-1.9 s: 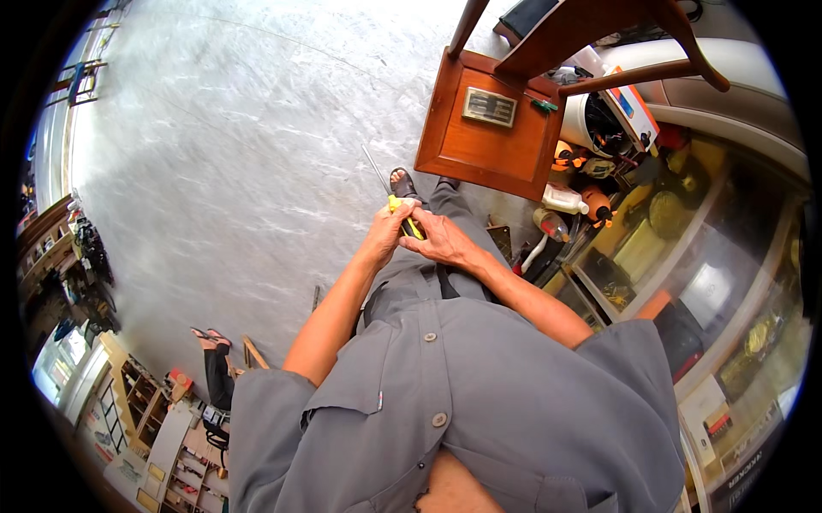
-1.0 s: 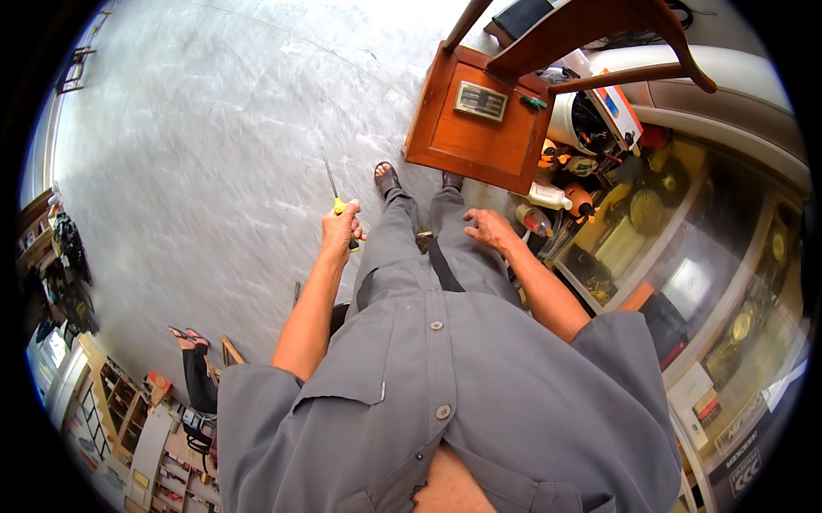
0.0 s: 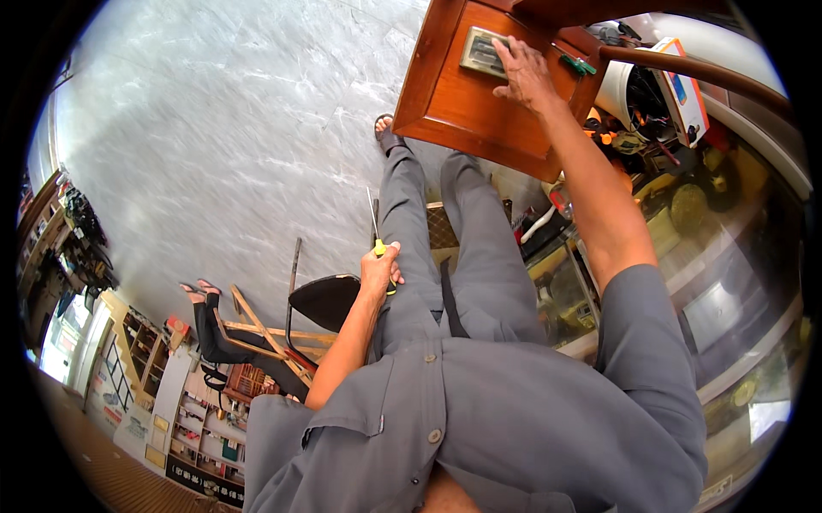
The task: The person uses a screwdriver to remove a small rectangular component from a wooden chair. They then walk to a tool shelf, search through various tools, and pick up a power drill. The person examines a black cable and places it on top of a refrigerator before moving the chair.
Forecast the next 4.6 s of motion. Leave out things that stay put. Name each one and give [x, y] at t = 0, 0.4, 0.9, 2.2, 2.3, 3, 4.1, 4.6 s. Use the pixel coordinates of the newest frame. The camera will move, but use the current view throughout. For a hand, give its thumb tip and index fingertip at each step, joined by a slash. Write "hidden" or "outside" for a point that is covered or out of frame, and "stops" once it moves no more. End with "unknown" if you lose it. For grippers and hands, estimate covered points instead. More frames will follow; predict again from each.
yellow and black screwdriver: [379, 245] [377, 239] [379, 233] [389, 223] [390, 224] [409, 134] [415, 77] [417, 78]
green-handled screwdriver: [569, 59] [569, 59] [569, 59] [569, 59] [569, 59] [568, 63] [560, 84] [559, 84]
left hand: [398, 242]/[396, 253] [396, 236]/[397, 246] [396, 230]/[398, 240] [406, 220]/[405, 232] [406, 221]/[406, 232] [430, 132]/[427, 147] [436, 76]/[431, 93] [440, 80]/[436, 98]
right hand: [499, 87]/[497, 38] [489, 76]/[494, 28] [497, 76]/[497, 33] [496, 58]/[501, 26] [497, 52]/[499, 19] [568, 74]/[578, 64] [553, 76]/[557, 89] [553, 80]/[557, 91]

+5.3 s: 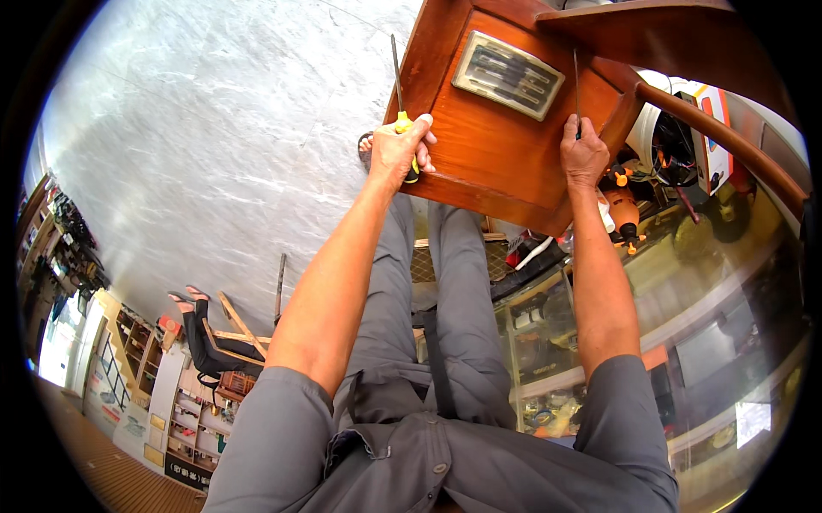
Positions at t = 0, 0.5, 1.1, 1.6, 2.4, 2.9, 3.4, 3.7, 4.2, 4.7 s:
yellow and black screwdriver: [402, 117] [404, 117] [404, 117] [406, 116] [411, 113] [417, 113] [409, 111] [403, 112] [390, 122] [325, 277]
green-handled screwdriver: [578, 122] [580, 121] [579, 120] [577, 119] [528, 67] [510, 100] [513, 121] [525, 139] [529, 195] [443, 280]
clear rectangular plastic bit case: [507, 76] [507, 76] [507, 76] [507, 76] [494, 93] [483, 136] [479, 138] [485, 135] [486, 193] [415, 287]
left hand: [429, 118]/[428, 140] [430, 118]/[431, 140] [431, 118]/[432, 141] [432, 117]/[433, 140] [434, 114]/[438, 135] [435, 118]/[444, 129] [432, 115]/[440, 126] [429, 115]/[436, 123] [416, 131]/[419, 137] [345, 280]/[356, 279]
right hand: [571, 116]/[575, 127] [572, 117]/[577, 128] [573, 117]/[577, 128] [569, 118]/[574, 128] [516, 93]/[530, 75] [490, 131]/[511, 112] [487, 145]/[509, 122] [489, 147]/[510, 142] [493, 204]/[504, 194] [429, 293]/[441, 273]

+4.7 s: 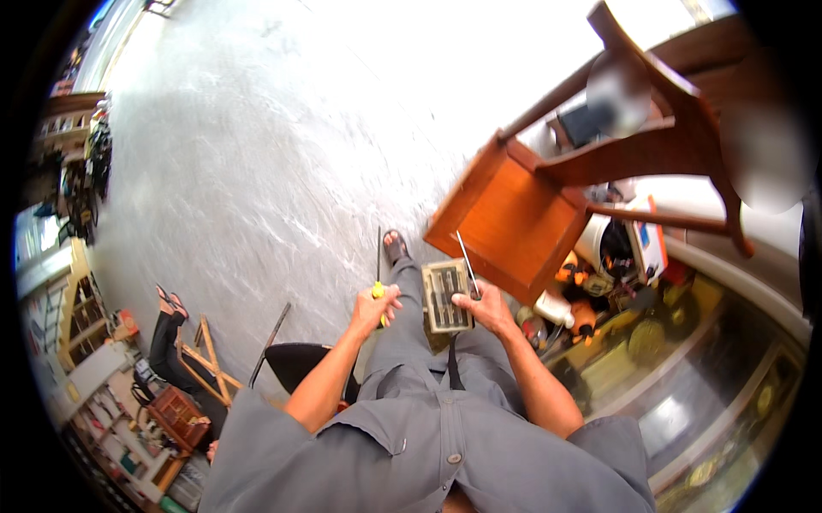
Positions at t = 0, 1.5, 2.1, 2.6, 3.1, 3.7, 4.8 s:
yellow and black screwdriver: [378, 285] [282, 259] [234, 270] [194, 268] [219, 272] [123, 282] [90, 268]
green-handled screwdriver: [473, 280] [290, 183] [223, 204] [162, 155] [86, 187] [67, 190] [46, 211]
clear rectangular plastic bit case: [447, 295] [294, 210] [237, 228] [173, 174] [96, 200] [75, 198] [51, 215]
left hand: [394, 288]/[397, 296] [282, 243]/[300, 235] [232, 258]/[254, 258] [193, 255]/[205, 259] [215, 261]/[220, 264] [123, 276]/[128, 278] [89, 262]/[92, 265]
right hand: [456, 299]/[462, 294] [289, 202]/[314, 200] [221, 213]/[242, 211] [157, 160]/[168, 162] [84, 190]/[92, 190] [65, 195]/[71, 195] [45, 213]/[49, 214]

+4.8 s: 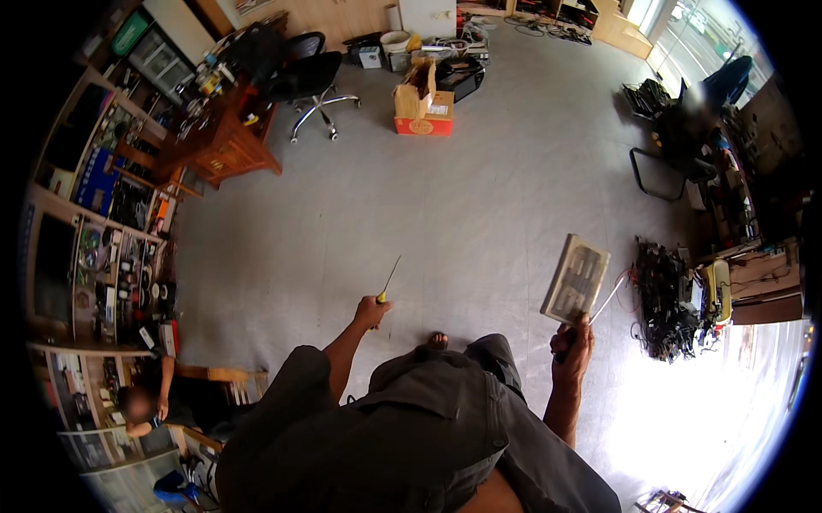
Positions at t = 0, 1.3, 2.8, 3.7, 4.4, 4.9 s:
yellow and black screwdriver: [383, 295] [459, 92] [492, 10] outside outside outside
green-handled screwdriver: [587, 324] [596, 54] outside outside hidden hidden
clear rectangular plastic bit case: [575, 280] [580, 41] outside outside outside hidden
left hand: [392, 305]/[381, 314] [467, 92]/[461, 97] [498, 13]/[495, 15] outside/[500, 1] outside outside
right hand: [587, 317]/[570, 322] [592, 48]/[587, 54] outside outside outside outside

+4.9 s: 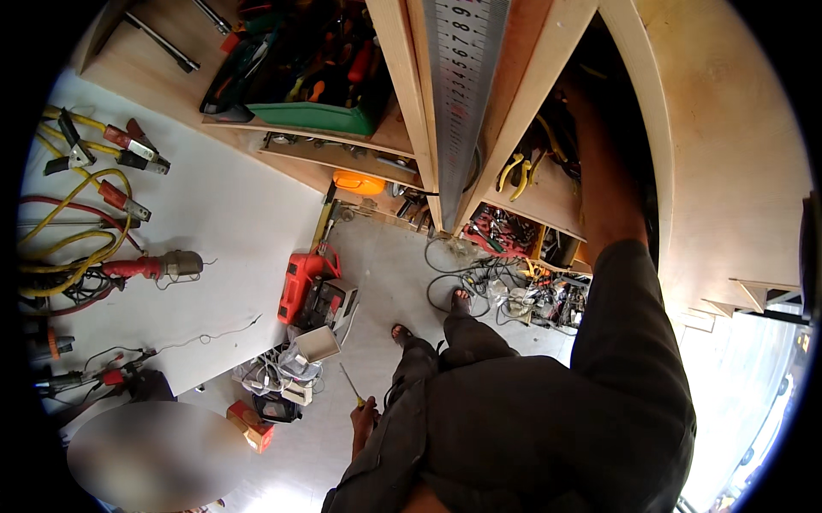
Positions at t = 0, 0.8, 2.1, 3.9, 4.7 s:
yellow and black screwdriver: [360, 400] [337, 344] [305, 338] hidden [302, 68]
green-handled screwdriver: hidden [450, 324] [373, 202] hidden hidden
left hand: [372, 397]/[373, 405] [349, 345]/[351, 353] [319, 340]/[325, 346] [380, 23]/[389, 11] [311, 84]/[301, 65]
right hand: [558, 63]/[555, 70] [441, 298]/[430, 297] [373, 223]/[371, 213] [486, 373]/[487, 373] [516, 322]/[513, 328]

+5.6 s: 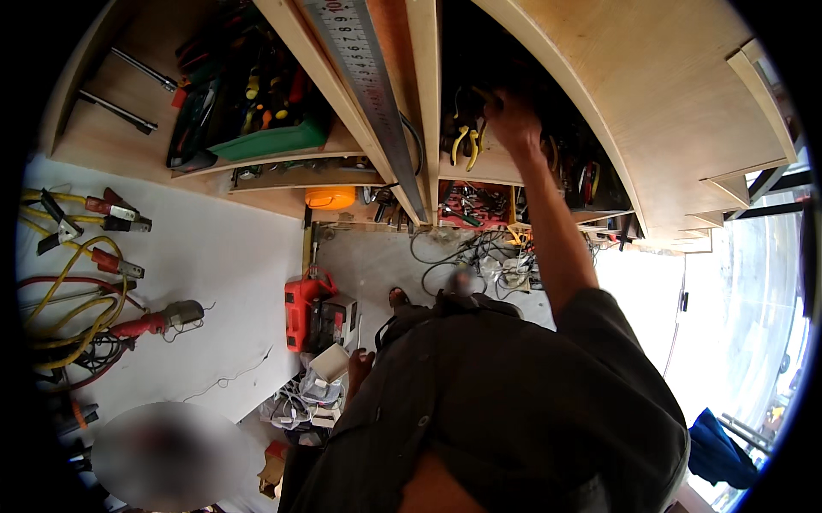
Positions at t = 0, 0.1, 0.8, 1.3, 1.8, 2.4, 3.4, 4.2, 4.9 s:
pliers with dark yellow handles: [551, 149] [551, 149] [551, 149] [551, 149] [551, 149] hidden hidden [585, 176] [597, 183]
left hand: [371, 354]/[363, 349] [370, 352]/[362, 347] [369, 352]/[367, 347] [369, 336]/[366, 330] [368, 340]/[369, 338] [372, 336]/[372, 334] stops
right hand: [485, 103]/[497, 82] [476, 101]/[493, 84] [495, 109]/[503, 94] [494, 105]/[504, 87] [497, 108]/[510, 92] [534, 146]/[547, 133] [524, 128]/[541, 127] [592, 167]/[598, 150] [536, 131]/[537, 119]

